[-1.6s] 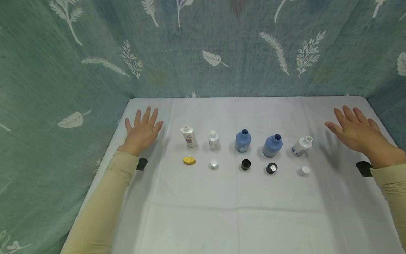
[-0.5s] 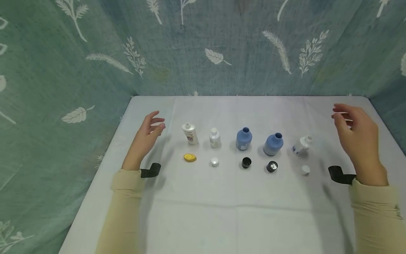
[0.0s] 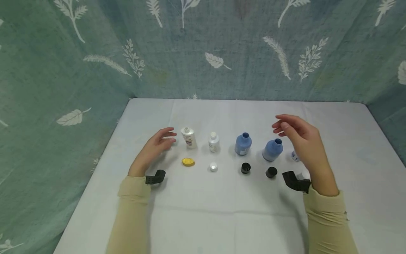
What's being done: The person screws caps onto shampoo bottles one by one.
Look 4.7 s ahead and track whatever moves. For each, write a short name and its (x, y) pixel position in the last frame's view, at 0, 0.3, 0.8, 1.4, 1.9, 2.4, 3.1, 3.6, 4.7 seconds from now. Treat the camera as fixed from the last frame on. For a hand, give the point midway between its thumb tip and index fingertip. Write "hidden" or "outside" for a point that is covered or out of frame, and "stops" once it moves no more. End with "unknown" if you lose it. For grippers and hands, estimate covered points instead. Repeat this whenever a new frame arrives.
yellow oval cap: (188, 162) (188, 162) (188, 162) (188, 162) (188, 162) (188, 162) (188, 162) (190, 160) (195, 131)
left hand: (166, 135) (170, 134) (165, 132) (172, 135) (178, 135) (178, 133) (184, 135) stops
right hand: (271, 122) (240, 124) (213, 128) (195, 144) (183, 149) (181, 156) (180, 162) (182, 160) (187, 131)

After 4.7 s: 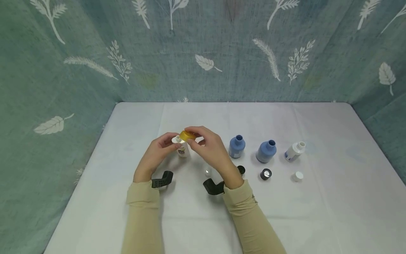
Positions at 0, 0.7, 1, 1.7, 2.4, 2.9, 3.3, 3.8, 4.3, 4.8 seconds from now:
yellow oval cap: (187, 135) (184, 133) (182, 135) (179, 138) stops
right hand: (179, 135) (176, 133) (175, 136) (172, 139) (172, 141) (177, 140) stops

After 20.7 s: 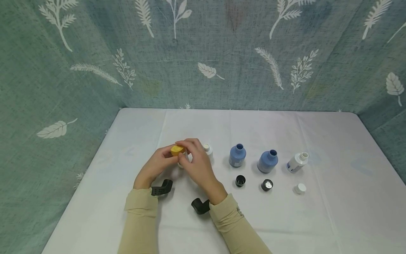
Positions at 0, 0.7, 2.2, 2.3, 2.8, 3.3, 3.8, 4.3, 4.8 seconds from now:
yellow oval cap: (178, 150) (177, 149) (173, 145) (171, 145) (171, 143) (172, 143) (172, 145) (172, 145) hidden
left hand: (176, 152) (173, 152) (166, 148) (165, 147) (164, 145) (164, 145) (157, 134) (158, 128) (192, 141)
right hand: (171, 149) (172, 148) (172, 147) (172, 148) (172, 147) (174, 144) (185, 136) (195, 134) (207, 156)

